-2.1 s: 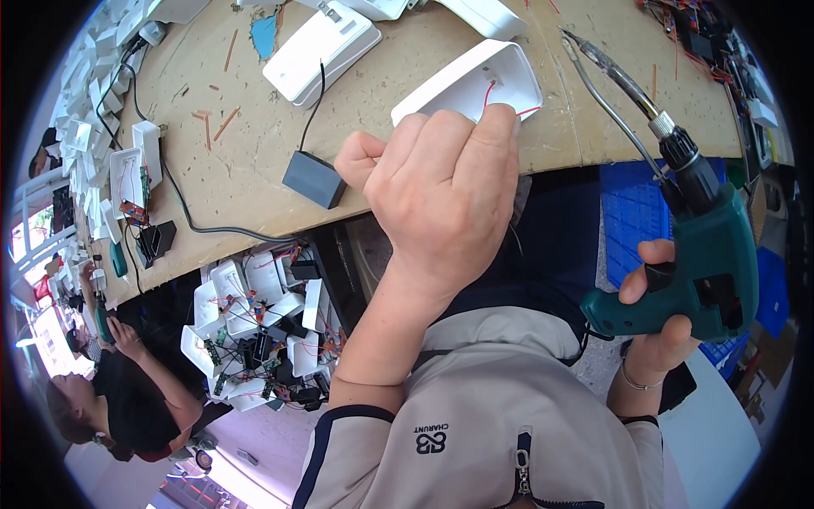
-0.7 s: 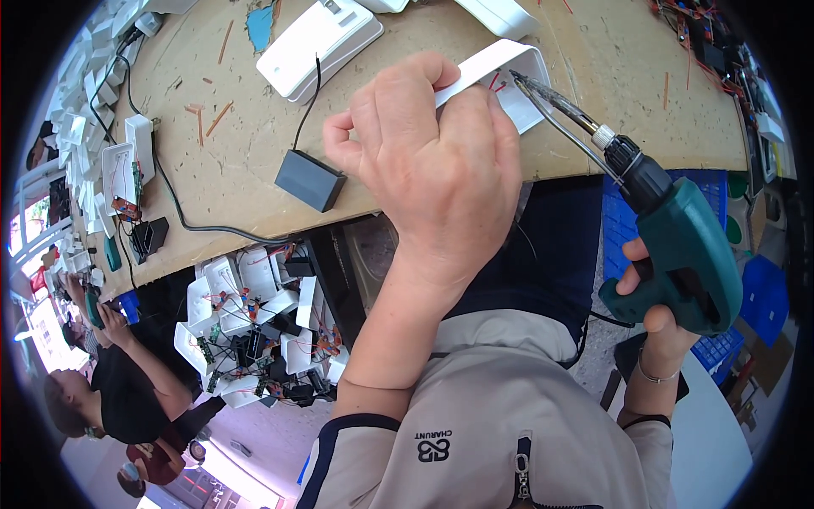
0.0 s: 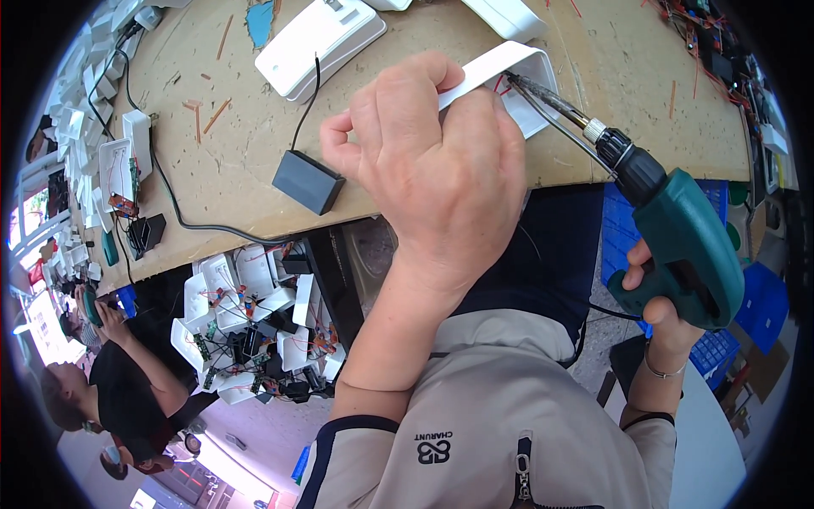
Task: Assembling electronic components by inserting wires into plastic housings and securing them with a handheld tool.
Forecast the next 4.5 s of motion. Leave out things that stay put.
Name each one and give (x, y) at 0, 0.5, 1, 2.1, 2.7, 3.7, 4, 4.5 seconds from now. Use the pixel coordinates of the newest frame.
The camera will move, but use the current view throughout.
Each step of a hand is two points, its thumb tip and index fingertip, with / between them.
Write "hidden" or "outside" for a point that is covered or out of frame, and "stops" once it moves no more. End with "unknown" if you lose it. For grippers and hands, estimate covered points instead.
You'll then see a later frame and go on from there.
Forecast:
green soldering gun: (680, 223) (681, 220) (681, 222) (678, 231) (676, 236) (733, 266) (731, 270) (727, 270)
white plastic housing: (493, 86) (492, 82) hidden (494, 85) hidden (494, 108) (84, 205) (109, 164)
black box with red-wired circuit board: (308, 181) (307, 180) hidden (309, 180) hidden (353, 144) (157, 300) (142, 234)
right hand: (655, 321)/(653, 224) (638, 320)/(651, 234) (649, 319)/(652, 226) (641, 330)/(652, 228) (636, 338)/(652, 233) (696, 335)/(715, 240) (697, 333)/(710, 252) (696, 337)/(705, 247)

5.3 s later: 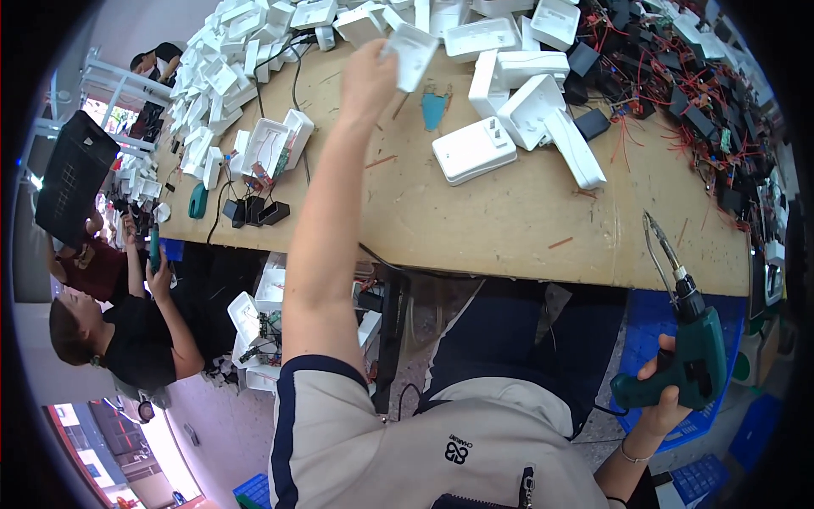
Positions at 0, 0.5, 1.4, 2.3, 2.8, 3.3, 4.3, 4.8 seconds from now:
green soldering gun: (697, 346) (698, 342) (708, 356) (673, 276) (641, 256) (646, 257) (660, 383) (642, 361)
white plastic housing: (411, 55) (571, 221) (561, 210) (561, 210) (561, 210) (561, 210) (561, 210) (575, 208)
black box with red-wired circuit board: hidden hidden hidden (486, 231) (468, 221) (461, 212) stops
left hand: (395, 54)/(391, 48) (550, 223)/(571, 194) (619, 84)/(626, 81) (501, 250)/(513, 223) (548, 279)/(562, 270) (546, 255)/(555, 247) (552, 241)/(563, 232) (559, 221)/(561, 215)
right hand: (671, 393)/(687, 334) (672, 391)/(688, 330) (687, 392)/(695, 346) (681, 329)/(647, 261) (662, 307)/(614, 243) (659, 304)/(614, 248) (627, 436)/(636, 369) (598, 413)/(622, 356)

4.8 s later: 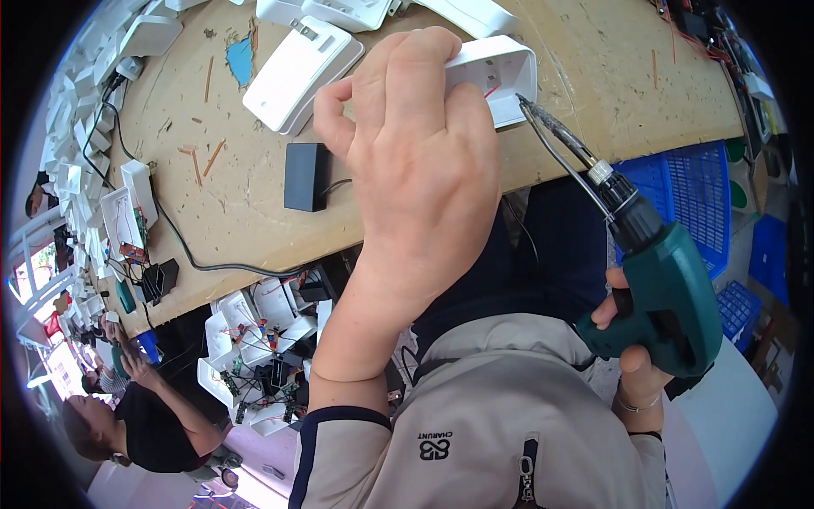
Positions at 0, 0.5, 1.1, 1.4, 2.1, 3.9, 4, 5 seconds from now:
green soldering gun: (665, 274) (660, 256) (653, 239) (653, 235) (646, 241) stops
left hand: (465, 109)/(464, 99) (484, 99)/(479, 96) unknown
right hand: (624, 375)/(633, 263) (620, 366)/(625, 252) (612, 352)/(622, 241) (603, 342)/(618, 256) (590, 363)/(620, 246) (593, 365)/(618, 253) (593, 359)/(613, 259) (593, 357)/(619, 241)

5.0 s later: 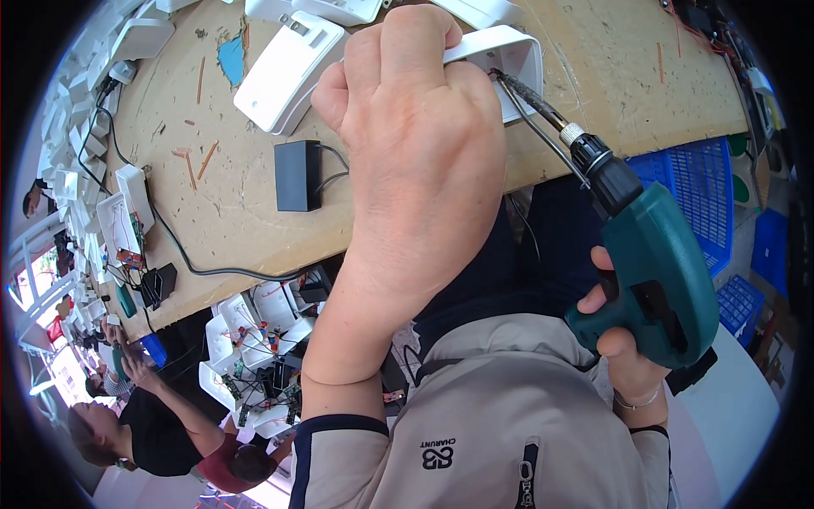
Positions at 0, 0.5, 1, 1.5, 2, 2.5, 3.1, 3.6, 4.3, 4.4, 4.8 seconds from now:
green soldering gun: (654, 242) (659, 249) (668, 267) (687, 292) (688, 291) (691, 286) (687, 289) (661, 267) (659, 245) (657, 242) (651, 238)
white plastic housing: (483, 67) (483, 68) (482, 70) (469, 71) (457, 79) (457, 79) (457, 79) (477, 66) stops
left hand: (483, 98)/(479, 84) (486, 99)/(480, 86) (484, 97)/(482, 82) (475, 100)/(473, 79) (485, 139)/(491, 123) (481, 153)/(486, 140) (480, 132)/(480, 126) (471, 86)/(469, 82) (473, 80)/(467, 70) stops
right hand: (599, 363)/(625, 241) (597, 381)/(627, 249) (610, 376)/(638, 254) (632, 392)/(654, 267) (637, 386)/(654, 264) (636, 384)/(658, 266) (638, 396)/(650, 269) (601, 375)/(630, 258) (596, 368)/(623, 242) (591, 367)/(623, 244) (588, 364)/(619, 246)

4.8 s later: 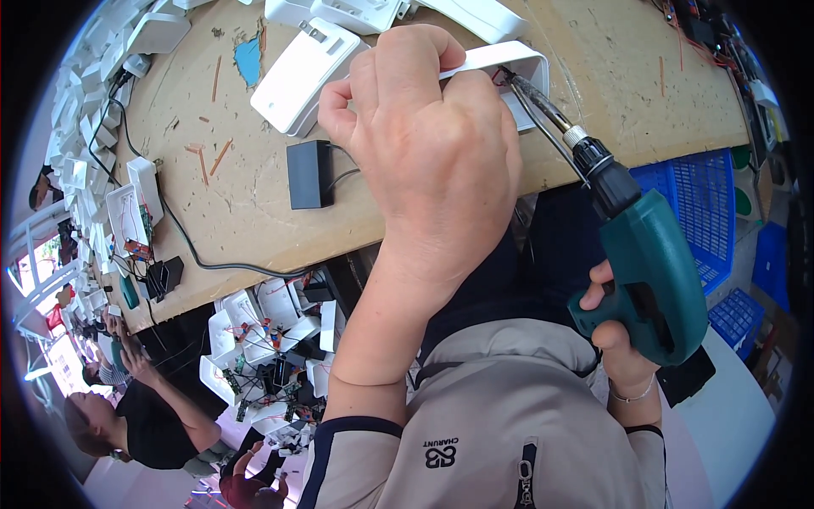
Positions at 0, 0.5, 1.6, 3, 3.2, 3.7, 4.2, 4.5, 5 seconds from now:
green soldering gun: (646, 246) (645, 246) (645, 246) (712, 278) (712, 263) (714, 258) (722, 247) (724, 247) (729, 252)
white plastic housing: (488, 76) (488, 75) (488, 75) (155, 138) (97, 231) (119, 205) stops
black box with red-wired circuit board: (309, 174) (309, 174) (309, 175) (234, 210) (154, 279) (167, 264) stops
white plastic housing: (304, 75) (304, 75) (304, 75) (304, 75) (304, 75) (304, 75) (495, 113) (503, 85) (499, 95)
left hand: (481, 91)/(476, 81) (479, 92)/(473, 83) (477, 91)/(475, 84) (179, 172)/(132, 138) (108, 224)/(91, 219) (303, 112)/(229, 68) (494, 145)/(462, 82) (518, 120)/(492, 57) outside
right hand: (583, 366)/(616, 253) (578, 343)/(601, 287) (568, 361)/(615, 248) (673, 352)/(688, 253) (681, 337)/(691, 245) (684, 338)/(700, 235) (694, 324)/(704, 229) (698, 318)/(711, 232) (705, 315)/(716, 235)

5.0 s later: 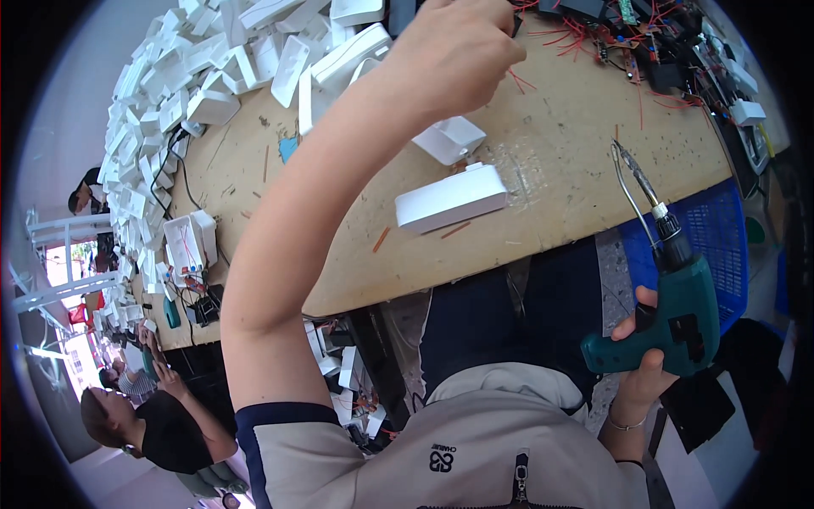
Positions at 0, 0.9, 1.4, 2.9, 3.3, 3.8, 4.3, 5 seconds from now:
green soldering gun: (684, 296) (659, 271) (572, 185) (602, 222) (605, 224) (667, 325) (618, 335) (615, 314)
white plastic housing: (450, 199) (450, 199) (454, 198) (458, 197) (458, 197) (466, 195) (481, 189) (500, 176)
black box with red-wired circuit board: hidden (273, 247) (337, 263) (353, 264) (357, 265) (348, 264) (352, 256) (369, 261)
left hand: (496, 59)/(504, 54) (237, 190)/(228, 176) (444, 264)/(445, 258) (482, 272)/(479, 268) (490, 280)/(487, 276) (461, 218)/(457, 206) (486, 202)/(480, 195) (494, 196)/(487, 192)
right hand: (653, 358)/(677, 283) (640, 351)/(641, 249) (607, 228)/(552, 170) (531, 290)/(581, 195) (527, 286)/(572, 209) (592, 364)/(634, 287) (561, 385)/(598, 321) (565, 369)/(595, 308)

